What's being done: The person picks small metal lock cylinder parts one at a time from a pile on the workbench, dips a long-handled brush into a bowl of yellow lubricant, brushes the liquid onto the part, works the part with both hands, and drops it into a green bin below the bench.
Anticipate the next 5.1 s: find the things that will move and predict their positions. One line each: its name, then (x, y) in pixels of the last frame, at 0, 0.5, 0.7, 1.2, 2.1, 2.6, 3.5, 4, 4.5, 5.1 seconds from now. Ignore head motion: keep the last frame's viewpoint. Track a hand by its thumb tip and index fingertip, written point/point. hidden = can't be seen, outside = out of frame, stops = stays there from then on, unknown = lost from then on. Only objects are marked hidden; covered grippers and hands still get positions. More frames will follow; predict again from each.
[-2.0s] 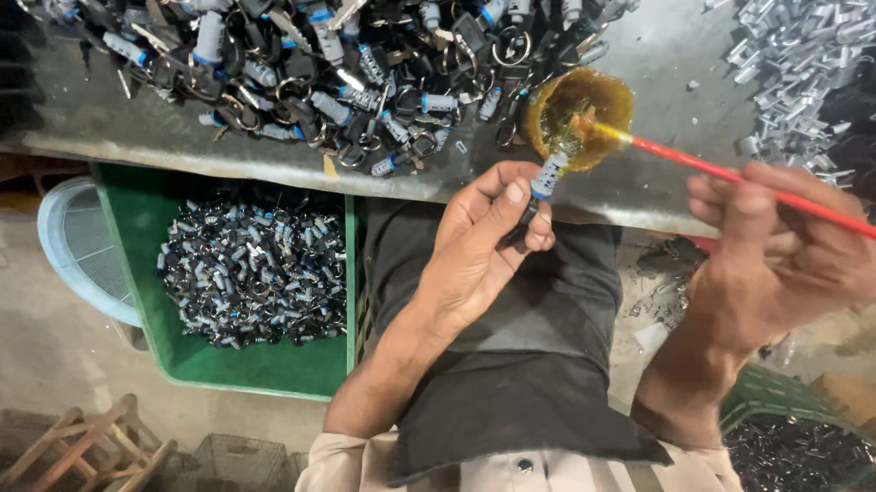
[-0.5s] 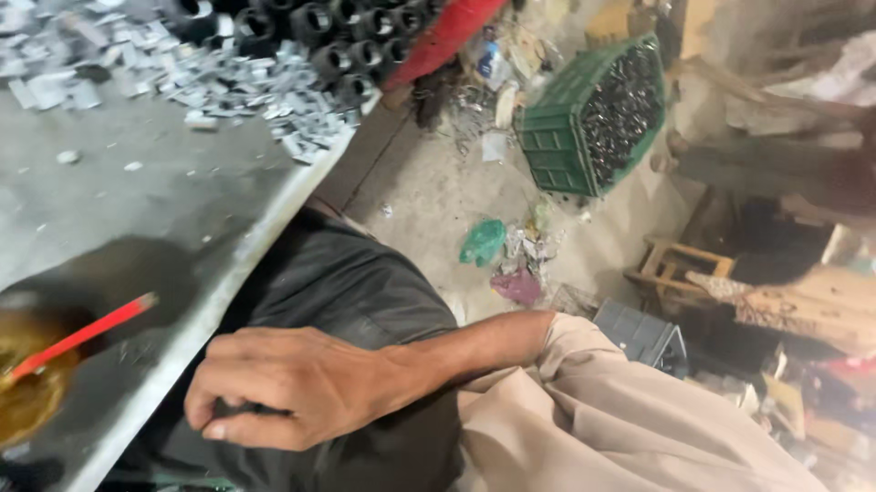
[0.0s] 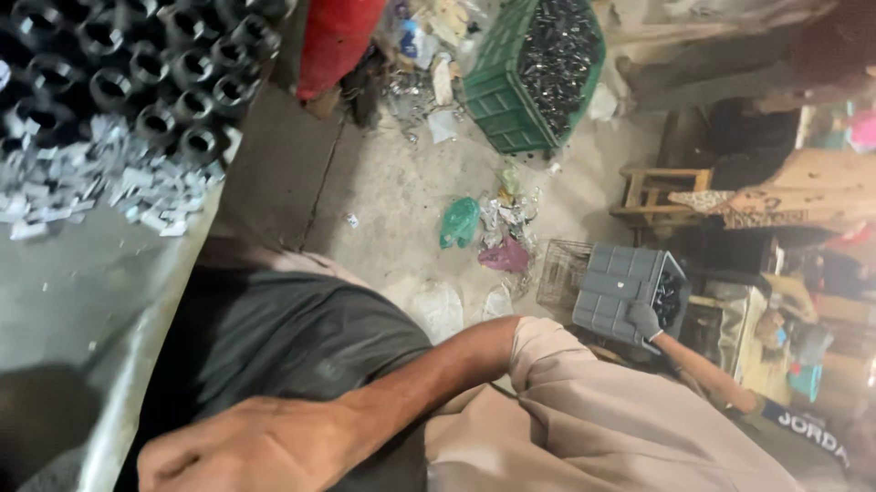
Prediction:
right hand: outside outside outside (391, 138)/(384, 125) outside outside (123, 453)/(46, 470) (125, 478)/outside (143, 483)/(112, 484) outside

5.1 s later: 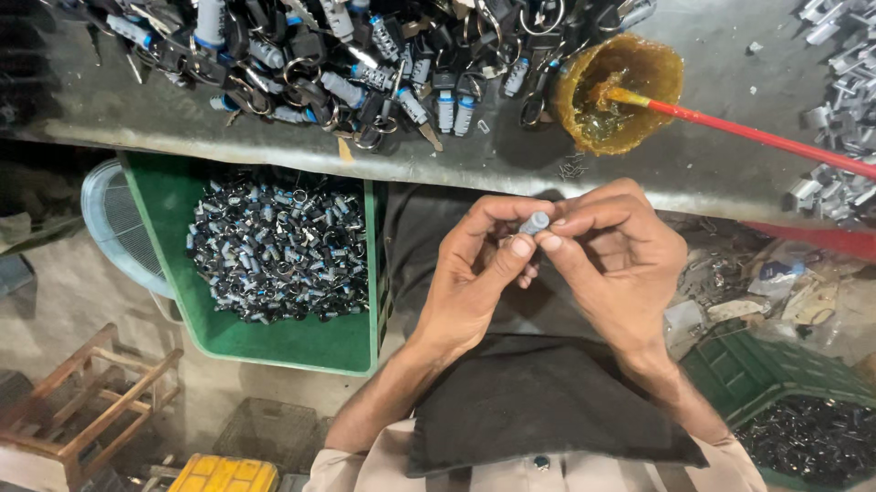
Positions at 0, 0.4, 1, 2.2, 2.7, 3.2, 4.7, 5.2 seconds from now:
red long-handled brush: (746, 133) (767, 139) (778, 138) (757, 132) (757, 132) (757, 132) (779, 157) (759, 147)
grey lock cylinder with keys: (534, 224) (544, 188) (583, 151) hidden hidden hidden hidden hidden
grey lock cylinder with keys: (464, 115) (464, 115) (464, 115) (464, 115) (464, 115) (389, 171) (559, 133) hidden
left hand: (527, 244)/(538, 214) (521, 209)/(533, 184) (540, 171)/(569, 160) (552, 222)/(556, 222) (499, 152)/(476, 123) (398, 171)/(391, 155) (524, 152)/(548, 144) (353, 254)/(345, 240)
right hand: (551, 238)/(566, 233) (696, 172)/(784, 131) (776, 135)/(781, 115) (563, 236)/(577, 224) (586, 207)/(610, 207) (567, 231)/(583, 226) (825, 174)/(820, 167) (555, 227)/(553, 184)

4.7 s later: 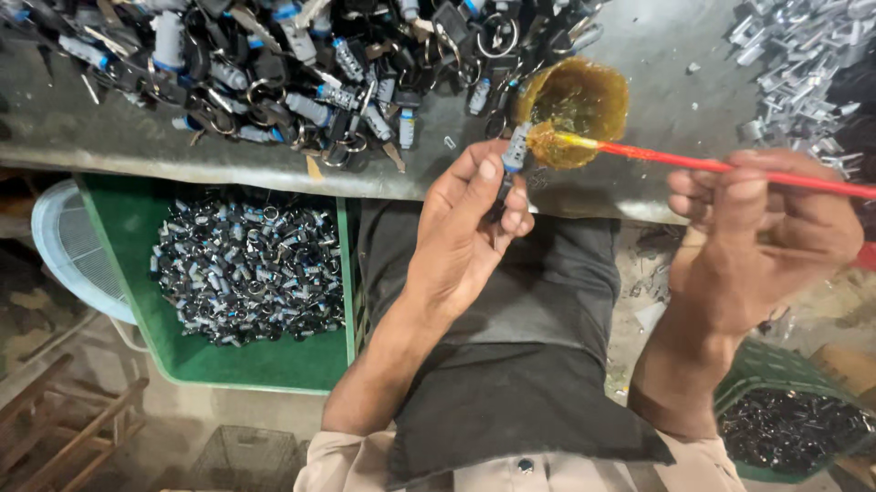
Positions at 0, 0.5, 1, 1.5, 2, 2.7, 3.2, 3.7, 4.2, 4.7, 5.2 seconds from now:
red long-handled brush: (714, 167) (692, 159) (692, 159) (692, 159) (692, 159) (711, 175) (709, 160) (683, 151) stops
grey lock cylinder with keys: (407, 127) (407, 127) (419, 131) (466, 212) (494, 221) (514, 164) (525, 182) hidden hidden hidden hidden
left hand: (486, 166)/(508, 158) (323, 269)/(314, 255) (424, 145)/(403, 129) (451, 215)/(478, 201) (476, 235)/(483, 217) (489, 179)/(502, 171) (492, 195)/(518, 183) (310, 252)/(306, 229) (512, 227)/(531, 215) (498, 201)/(495, 206) (494, 180)/(480, 192)
right hand: (753, 181)/(750, 175) (519, 236)/(515, 196) (498, 218)/(489, 194) (525, 237)/(541, 228) (512, 236)/(527, 227) (676, 151)/(701, 145) (705, 153)/(698, 133) (558, 211)/(553, 178) (575, 229)/(582, 215) (519, 217)/(527, 203) (522, 200)/(515, 198)

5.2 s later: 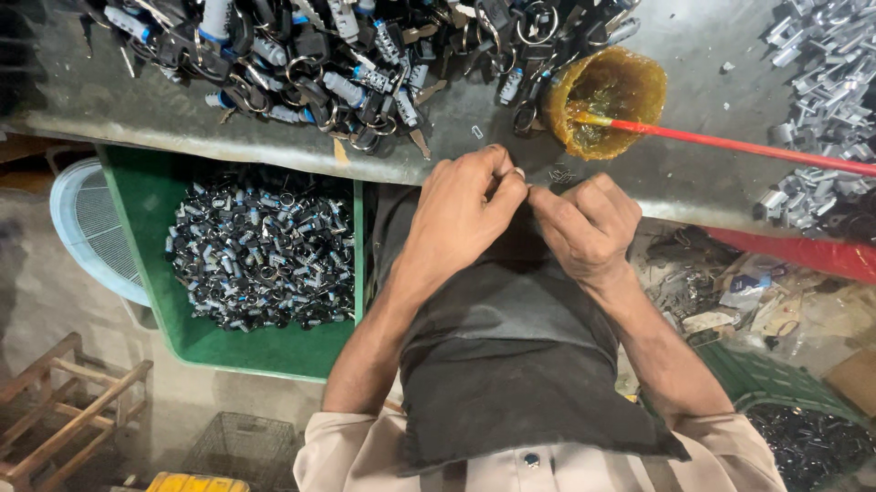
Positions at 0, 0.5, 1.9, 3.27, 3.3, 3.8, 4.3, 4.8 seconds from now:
grey lock cylinder with keys: (511, 85) (511, 85) (515, 213) (520, 230) (518, 227) (517, 224) (523, 238) (498, 223)
left hand: (518, 172)/(503, 184) (518, 178)/(498, 193) (488, 202)/(520, 210) (508, 238)/(532, 215) (505, 236)/(532, 214) (504, 235)/(528, 213) (507, 241)/(540, 233) (466, 217)/(514, 210)
right hand: (543, 195)/(537, 192) (540, 195)/(536, 198) (557, 230)/(576, 222) (537, 244)/(555, 235) (538, 245)/(557, 235) (531, 238)/(550, 228) (531, 248)/(564, 221) (654, 195)/(690, 146)

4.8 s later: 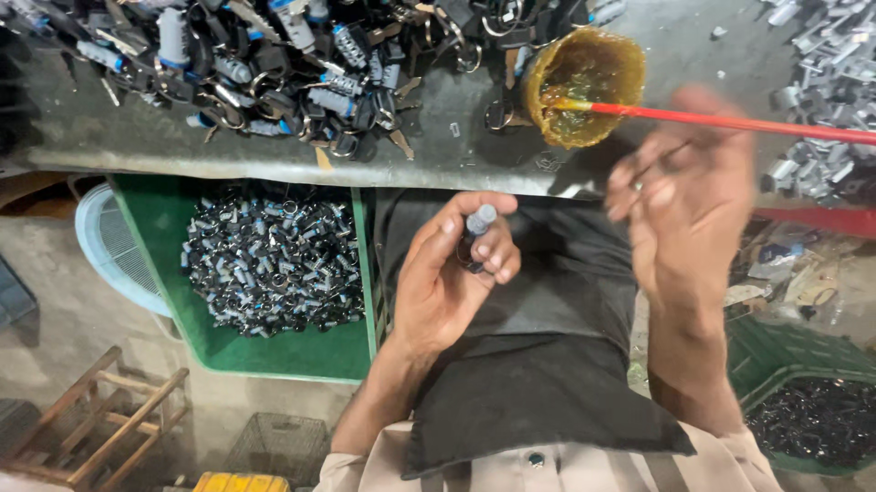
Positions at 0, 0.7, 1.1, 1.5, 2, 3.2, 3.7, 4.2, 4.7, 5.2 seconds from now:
red long-handled brush: (714, 120) (721, 191) (702, 147) stops
grey lock cylinder with keys: (480, 220) (502, 170) (479, 202) hidden hidden hidden hidden hidden hidden hidden
grey lock cylinder with keys: (333, 101) (333, 101) (333, 101) (333, 101) hidden (501, 225) (505, 239) (421, 238) (448, 254) (454, 255)
left hand: (450, 216)/(499, 204) (472, 189)/(498, 171) (442, 235)/(471, 227) (259, 257)/(252, 253) (324, 126)/(328, 106) (494, 239)/(509, 217) (499, 245)/(519, 233) (411, 226)/(436, 247) (433, 248)/(462, 258) (439, 246)/(467, 255)
right hand: (645, 177)/(683, 121) (782, 196)/(778, 191) (672, 180)/(676, 154) (526, 211)/(529, 163) (529, 206)/(534, 194) (521, 242)/(537, 230) (518, 253)/(543, 232) (521, 273)/(519, 226) (482, 286)/(480, 225) (491, 277)/(478, 232)

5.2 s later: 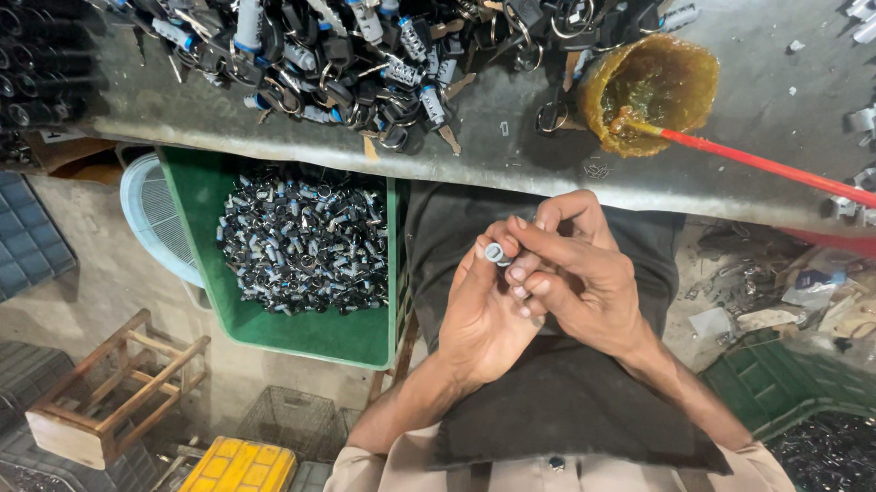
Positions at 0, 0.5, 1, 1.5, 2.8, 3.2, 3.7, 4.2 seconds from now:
grey lock cylinder with keys: (495, 254) (508, 228) (517, 217) (524, 225) hidden hidden hidden hidden
grey lock cylinder with keys: hidden hidden hidden hidden (520, 115) (527, 221) (547, 219) (554, 232)
left hand: (478, 243)/(505, 255) (483, 235)/(504, 215) (502, 235)/(500, 223) (500, 227)/(514, 218) (507, 149)/(485, 134) (504, 216)/(531, 210) (532, 228)/(551, 206) (537, 243)/(551, 222)
right hand: (527, 278)/(518, 233) (550, 307)/(538, 220) (524, 282)/(534, 219) (512, 284)/(535, 203) (598, 230)/(614, 231) (587, 231)/(601, 225) (573, 237)/(589, 227) (567, 246)/(586, 239)

